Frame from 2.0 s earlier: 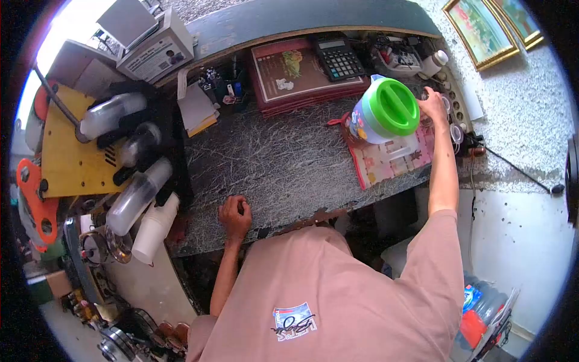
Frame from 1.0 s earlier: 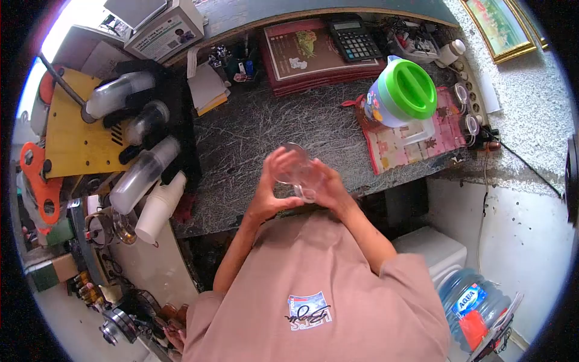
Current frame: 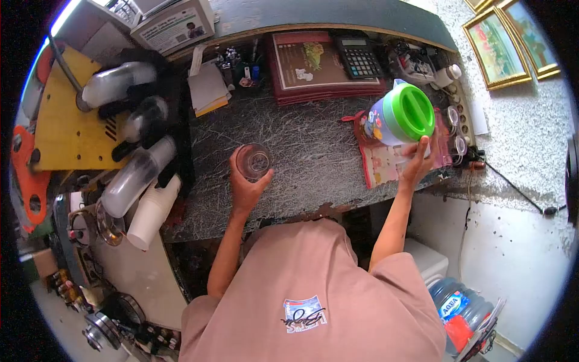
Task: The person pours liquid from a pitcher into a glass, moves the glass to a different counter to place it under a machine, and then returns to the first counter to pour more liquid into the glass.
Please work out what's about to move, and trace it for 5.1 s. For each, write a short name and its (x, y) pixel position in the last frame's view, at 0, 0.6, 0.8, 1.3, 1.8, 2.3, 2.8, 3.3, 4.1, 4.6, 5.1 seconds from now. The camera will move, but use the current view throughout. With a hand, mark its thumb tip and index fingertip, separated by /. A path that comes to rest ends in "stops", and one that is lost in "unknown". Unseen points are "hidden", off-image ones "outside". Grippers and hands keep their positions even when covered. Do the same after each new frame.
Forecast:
plastic pitcher with green lid: (399, 117) (333, 140) (308, 156) (299, 156) (297, 154) (298, 153) (294, 153) (295, 153) (300, 153) (333, 149) (398, 122)
left hand: (270, 170)/(244, 146) (266, 188)/(260, 184) (264, 187)/(267, 184) (264, 184)/(268, 187) (265, 184)/(269, 186) (265, 184)/(269, 186) (265, 184)/(269, 187) (265, 184)/(270, 186) (265, 185)/(270, 186) (266, 185)/(271, 185) (273, 182)/(236, 162)
right hand: (424, 134)/(436, 127) (348, 151)/(359, 119) (314, 169)/(317, 135) (290, 173)/(288, 137) (284, 172)/(278, 136) (286, 172)/(281, 136) (277, 171)/(272, 137) (278, 172)/(273, 137) (296, 172)/(290, 136) (368, 152)/(359, 133) (444, 151)/(431, 134)

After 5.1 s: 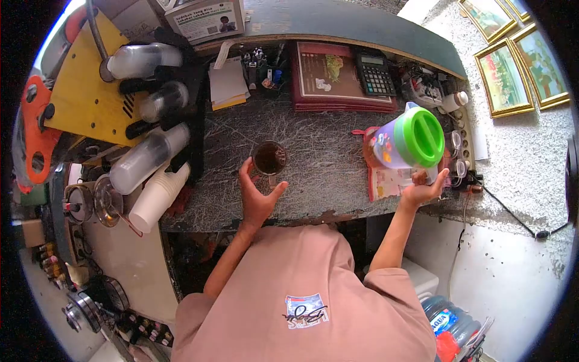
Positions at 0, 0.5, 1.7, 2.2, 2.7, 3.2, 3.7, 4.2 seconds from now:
clear glass mug: (269, 158) (269, 159) (210, 141) stops
clear glass mug: (458, 169) (458, 169) (458, 169) (458, 169) (465, 166) (457, 185) (367, 205) (287, 173)
left hand: (284, 182)/(250, 159) (284, 169)/(256, 145) (224, 147)/(198, 131) (226, 159)/(199, 148) (254, 192)/(243, 183) (273, 195)/(270, 188) (325, 225)/(324, 182) (299, 187)/(282, 152)
right hand: (446, 170)/(436, 153) (443, 167)/(434, 163) (227, 155)/(228, 130) (333, 176)/(330, 169) (469, 157)/(474, 155) (451, 176)/(467, 176) (398, 200)/(383, 191) (331, 162)/(340, 155)

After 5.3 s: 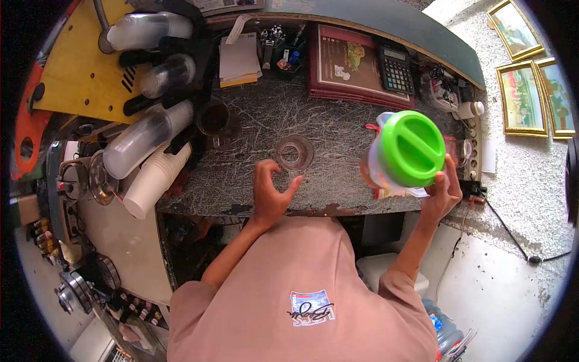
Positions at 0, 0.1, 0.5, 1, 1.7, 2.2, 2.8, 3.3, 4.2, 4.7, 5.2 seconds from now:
plastic pitcher with green lid: (404, 152) (390, 155) (349, 161) (346, 160) (347, 158) (346, 157) (347, 156) (346, 156) (370, 158) (425, 140) (425, 140)
left hand: (295, 179)/(278, 161) (298, 186)/(289, 176) (299, 184)/(302, 181) stops
right hand: (438, 172)/(446, 156) (423, 169)/(436, 151) (361, 176)/(369, 145) (341, 175)/(344, 143) (341, 175)/(342, 143) (335, 173)/(335, 142) (339, 175)/(339, 142) (339, 175)/(338, 142) (389, 173)/(398, 152) (457, 171)/(461, 157) (451, 171)/(457, 161)

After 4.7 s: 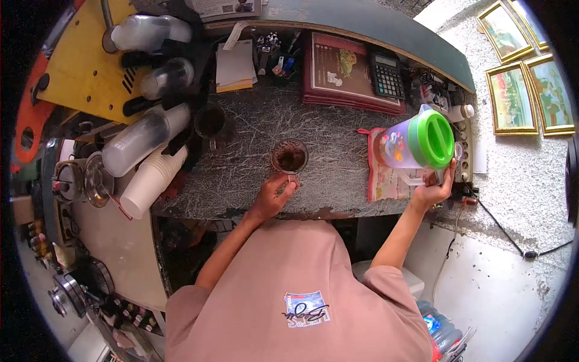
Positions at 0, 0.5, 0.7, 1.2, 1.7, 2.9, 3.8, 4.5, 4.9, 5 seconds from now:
clear glass mug: (289, 157) (288, 157) (289, 156) (290, 157) (285, 161) (127, 267) (124, 295) (116, 294) stops
left hand: (293, 184)/(295, 185) (293, 184)/(295, 185) (292, 183)/(296, 185) (292, 184)/(295, 183) (275, 188)/(278, 185) (129, 284)/(125, 271) (130, 304)/(130, 301) (120, 306)/(120, 298) stops
right hand: (448, 171)/(451, 157) (442, 171)/(448, 162) (438, 170)/(445, 169) (296, 171)/(298, 133) (277, 178)/(284, 146) (136, 273)/(121, 257) (134, 299)/(119, 289) (124, 298)/(111, 288) (126, 290)/(111, 285) (127, 290)/(111, 285)

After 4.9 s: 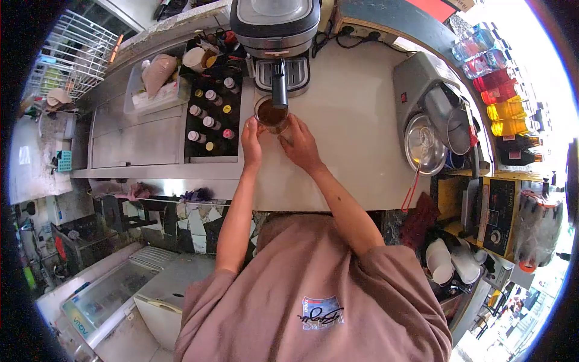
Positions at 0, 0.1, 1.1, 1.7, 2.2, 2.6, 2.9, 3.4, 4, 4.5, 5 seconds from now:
clear glass mug: (441, 272) (441, 272) (441, 272) (441, 272) (439, 273) (418, 283) (394, 270) (334, 202) (275, 171) (273, 168) (276, 163)
left hand: (250, 118)/(259, 114) (250, 119)/(260, 116) (263, 151)/(257, 143) (393, 277)/(397, 269) (420, 290)/(434, 265) (394, 291)/(411, 265) (367, 279)/(383, 246) (321, 226)/(317, 186) (274, 188)/(262, 169) (271, 185)/(259, 166) (263, 175)/(261, 157)
right hand: (281, 137)/(290, 112) (281, 138)/(290, 112) (331, 186)/(336, 166) (419, 283)/(426, 283) (427, 272)/(439, 266) (406, 282)/(420, 275) (378, 270)/(397, 257) (320, 207)/(336, 186) (271, 184)/(276, 161) (272, 182)/(274, 151) (273, 176)/(276, 151)

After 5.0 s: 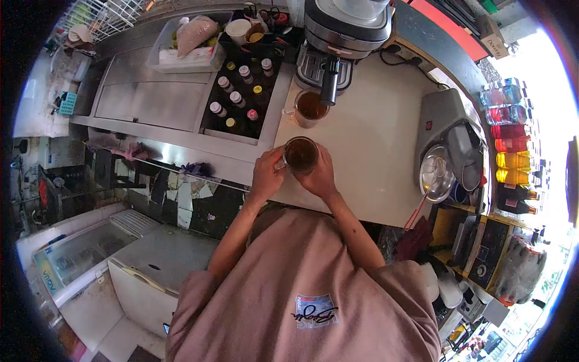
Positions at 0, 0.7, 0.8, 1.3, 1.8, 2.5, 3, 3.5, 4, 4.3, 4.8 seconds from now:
clear glass mug: hidden hidden hidden hidden hidden hidden hidden outside outside (346, 347) (396, 319)
left hand: (283, 165)/(286, 147) (285, 159)/(287, 146) (284, 158)/(286, 145) (282, 160)/(285, 149) (273, 183)/(270, 177) (381, 243)/(383, 240) (377, 307)/(379, 306) (375, 313)/(380, 313) (372, 317)/(376, 316) (376, 339)/(373, 335) (414, 322)/(404, 322)
right hand: (294, 168)/(303, 145) (290, 168)/(303, 146) (290, 168)/(303, 146) (290, 168)/(305, 147) (306, 183)/(327, 154) (386, 278)/(390, 277) (347, 359)/(346, 358) outside outside (342, 356)/(345, 346) (387, 322)/(387, 308)

